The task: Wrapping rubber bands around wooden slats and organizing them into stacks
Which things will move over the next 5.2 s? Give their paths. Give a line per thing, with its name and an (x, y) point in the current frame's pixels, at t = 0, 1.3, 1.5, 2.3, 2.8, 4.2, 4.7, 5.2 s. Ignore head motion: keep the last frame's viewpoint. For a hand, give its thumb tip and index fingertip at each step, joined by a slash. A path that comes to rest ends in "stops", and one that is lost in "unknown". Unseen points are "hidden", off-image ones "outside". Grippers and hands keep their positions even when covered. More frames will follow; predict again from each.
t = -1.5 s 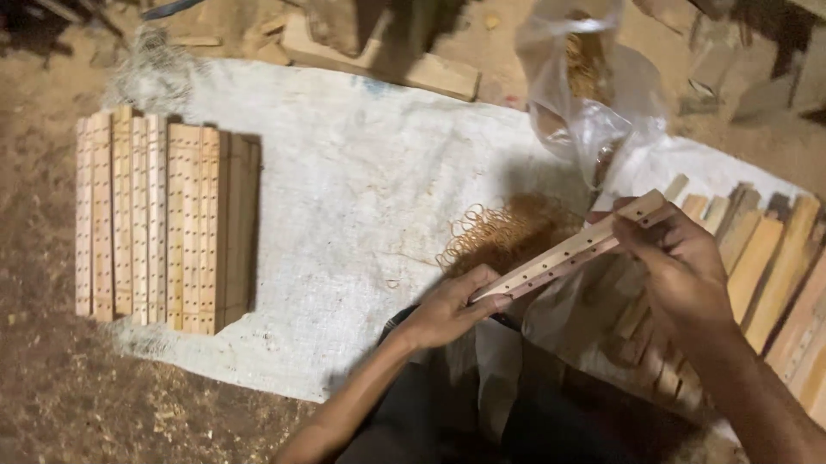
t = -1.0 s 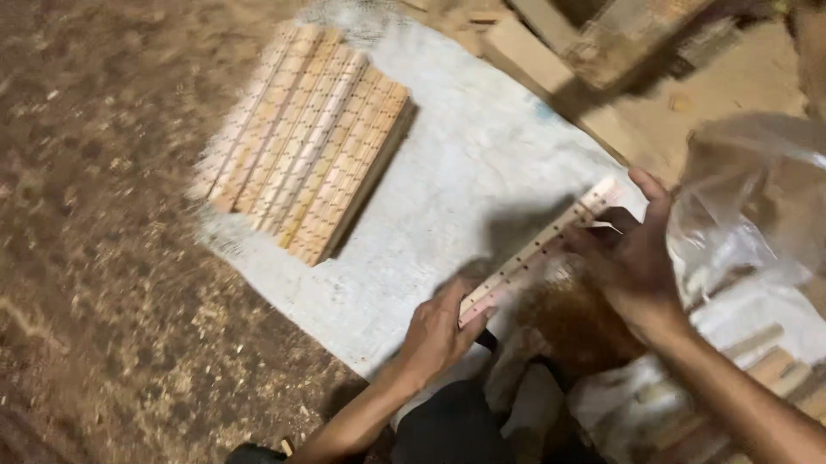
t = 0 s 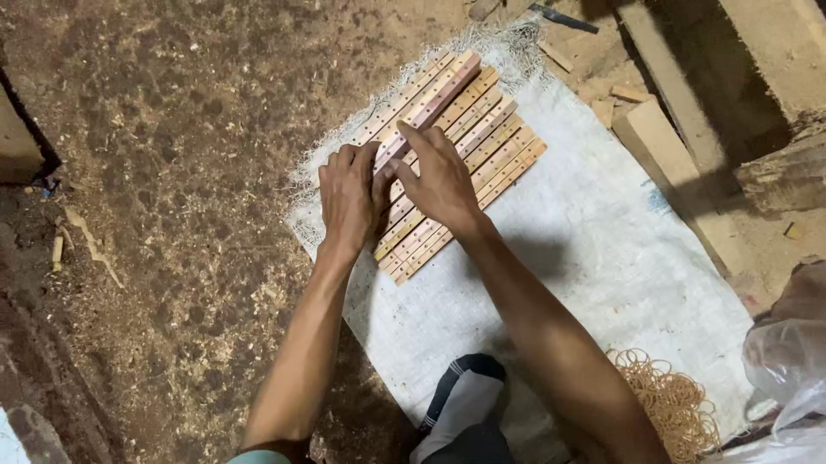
pinkish bundle of drilled slats: (416, 120) (508, 102) stops
left hand: (393, 168)/(381, 148) outside/(822, 459) outside outside outside outside outside outside
right hand: (397, 167)/(400, 126) outside outside outside outside outside outside outside

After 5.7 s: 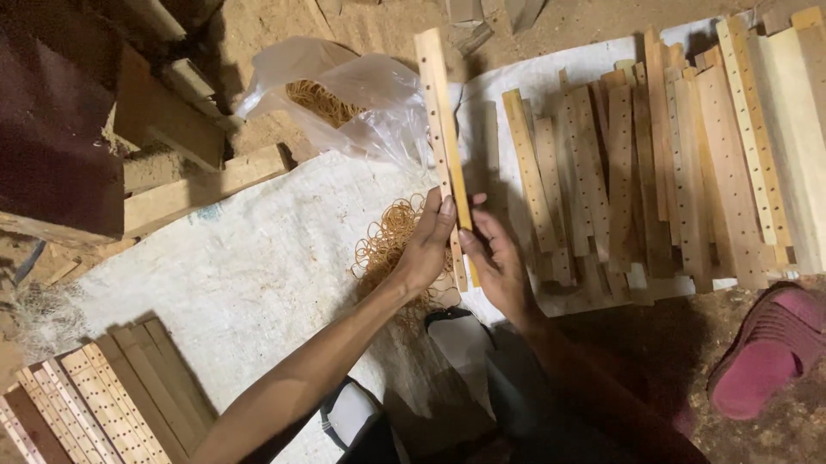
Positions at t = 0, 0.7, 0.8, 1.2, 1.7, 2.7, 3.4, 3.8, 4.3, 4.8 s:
pale drilled wooden slat: (441, 161) (454, 162) (477, 175) (486, 212) (490, 213) (474, 231) (467, 236) (438, 238) (389, 238) (391, 248)
orange-yellow drilled wooden slat: (457, 174) (488, 252) (492, 238) (495, 238) (495, 223) (490, 226) (479, 234) (432, 233) (372, 241) (365, 253)
left hand: (455, 194)/(470, 185) (439, 201)/(466, 199) (461, 217)/(477, 216) (504, 255)/(494, 227) (488, 256)/(489, 241) (473, 282)/(476, 245) (462, 283)/(464, 254) (461, 255)/(460, 237) (403, 254)/(393, 255) (401, 266)/(397, 258)
right hand: (467, 232)/(460, 212) (506, 214)/(509, 218) (496, 204)/(506, 209) (495, 194)/(505, 181) (507, 186)/(532, 144) (493, 222)/(519, 165) (482, 227)/(489, 189) (444, 243)/(447, 209) (441, 240)/(437, 231) (435, 257)/(436, 255)

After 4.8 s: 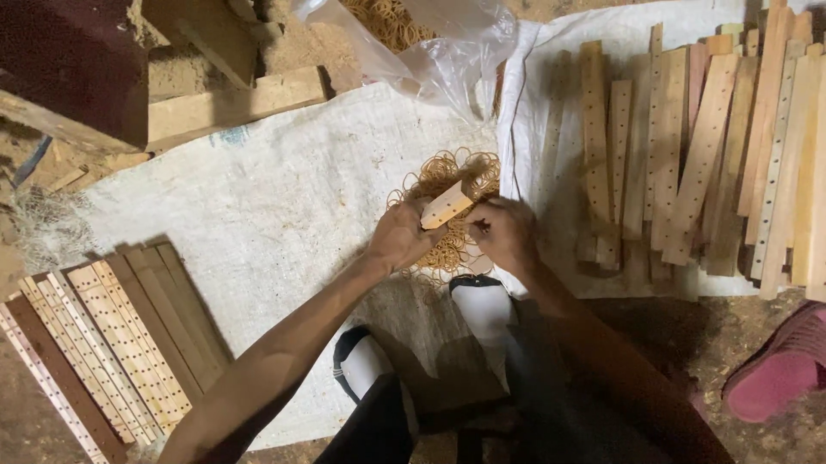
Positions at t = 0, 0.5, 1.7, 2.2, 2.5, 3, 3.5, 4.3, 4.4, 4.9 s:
pale drilled wooden slat: (436, 211) (408, 237) (420, 227) (450, 207) (442, 221) (430, 183) (441, 178) (471, 213) (452, 203) (441, 216)
orange-yellow drilled wooden slat: (443, 217) (412, 244) (427, 230) (461, 210) (448, 227) (422, 187) (441, 185) (478, 219) (458, 208) (446, 221)
orange rubber band: (475, 226) (478, 202) (455, 202) (501, 186) (489, 206) (401, 183) (325, 164) hidden hidden hidden
left hand: (437, 232)/(432, 222) (445, 247)/(436, 229) (455, 196)/(449, 212) (487, 201)/(482, 187) (475, 222)/(470, 194) (451, 163)/(459, 174) (353, 145)/(398, 149) (471, 235)/(470, 209) (456, 225)/(455, 207) (452, 235)/(448, 225)
right hand: (469, 226)/(470, 224) (483, 198)/(480, 199) (471, 244)/(484, 253) (513, 190)/(519, 133) (475, 213)/(485, 159) (461, 263)/(463, 213) (520, 208)/(532, 163) (477, 210)/(482, 162) (484, 199)/(485, 160) (485, 233)/(490, 231)

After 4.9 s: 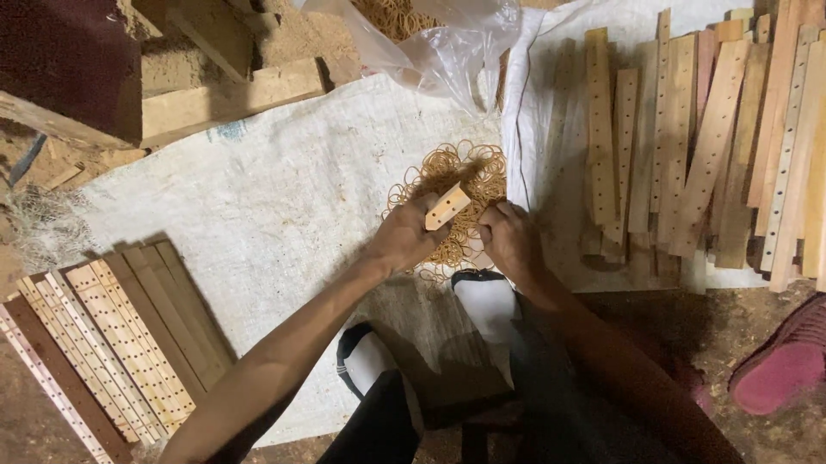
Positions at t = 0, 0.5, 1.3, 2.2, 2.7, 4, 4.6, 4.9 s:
pale drilled wooden slat: (436, 213) (415, 243) (410, 233) (436, 237) (465, 216) (217, 312) (53, 462) (59, 453)
orange-yellow drilled wooden slat: (441, 218) (419, 250) (417, 235) (441, 244) (472, 221) (226, 314) (59, 459) (65, 450)
orange rubber band: (483, 228) (475, 200) (453, 197) (479, 219) (477, 207) (85, 338) outside hidden
left hand: (448, 232)/(444, 221) (457, 250)/(450, 234) (449, 190)/(453, 174) (471, 228)/(468, 208) (478, 227)/(471, 198) outside/(164, 440) outside outside
right hand: (481, 230)/(486, 228) (485, 206)/(484, 204) (490, 230)/(492, 242) (467, 221)/(472, 176) (470, 210)/(465, 188) (99, 372)/(103, 346) outside outside

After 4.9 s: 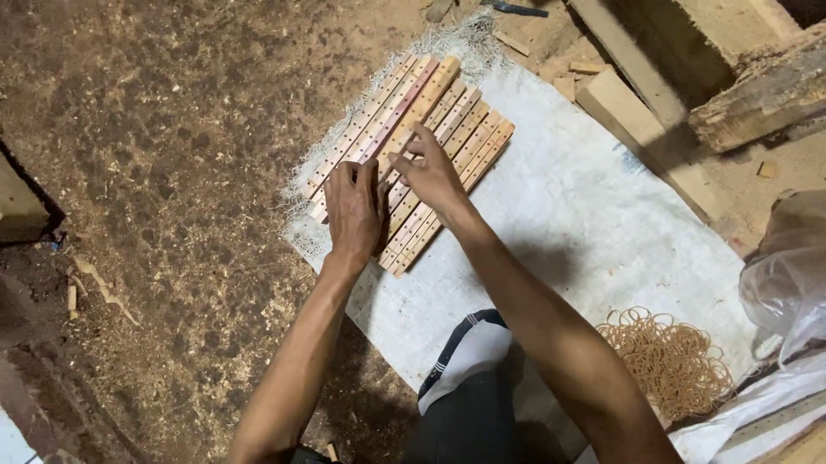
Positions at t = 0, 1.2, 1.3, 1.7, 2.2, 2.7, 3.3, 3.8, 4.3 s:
pale drilled wooden slat: (407, 129) outside stops
orange-yellow drilled wooden slat: (413, 134) outside stops
yellow drilled wooden slat: outside outside outside outside outside outside (786, 453) (753, 419) (793, 424)
left hand: (385, 182)/(377, 159) (415, 144)/(418, 132) (469, 157)/(477, 144) (729, 320)/(733, 311) outside/(749, 462) outside outside outside outside
right hand: (391, 157)/(417, 126) (420, 204)/(425, 162) (468, 216)/(469, 184) (711, 385)/(708, 358) outside outside outside outside outside

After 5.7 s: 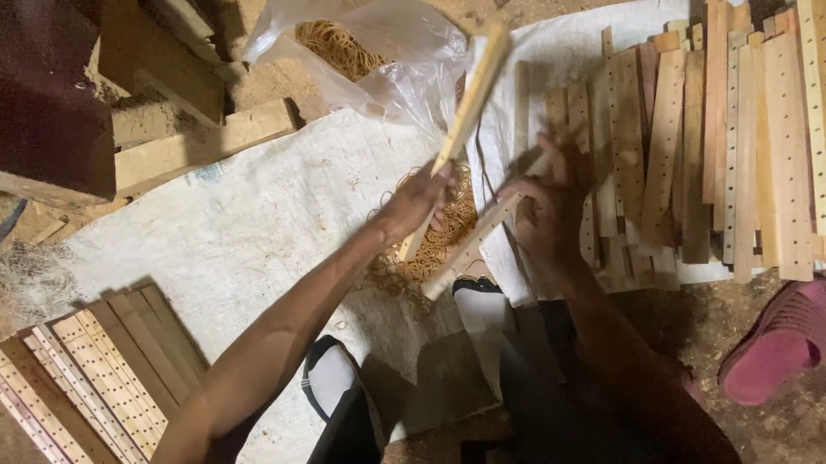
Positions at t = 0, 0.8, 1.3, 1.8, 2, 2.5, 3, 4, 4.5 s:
yellow drilled wooden slat: (454, 142) (475, 199) (460, 200) (426, 217) (419, 219) (414, 218) (401, 227) (383, 255) (386, 242)
tan drilled wooden slat: (497, 217) (487, 204) (465, 201) (395, 217) (384, 220) (380, 220) (377, 231) (363, 261) (345, 247)
orange rubber band: hidden hidden hidden hidden hidden hidden (444, 231) (437, 202) (404, 213)
left hand: (451, 159)/(455, 168) (477, 248)/(459, 223) (447, 265)/(436, 236) (431, 248)/(425, 232) (422, 247)/(416, 240) (412, 241)/(410, 225) (408, 242)/(398, 232) (406, 252)/(396, 241) (408, 220)/(403, 205)
right hand: (509, 186)/(501, 193) (482, 166)/(533, 109) (462, 190)/(492, 126) (411, 224)/(430, 168) (403, 225)/(421, 171) (412, 212)/(424, 157) (443, 235)/(437, 227) (431, 204)/(432, 201) (415, 226)/(422, 234)

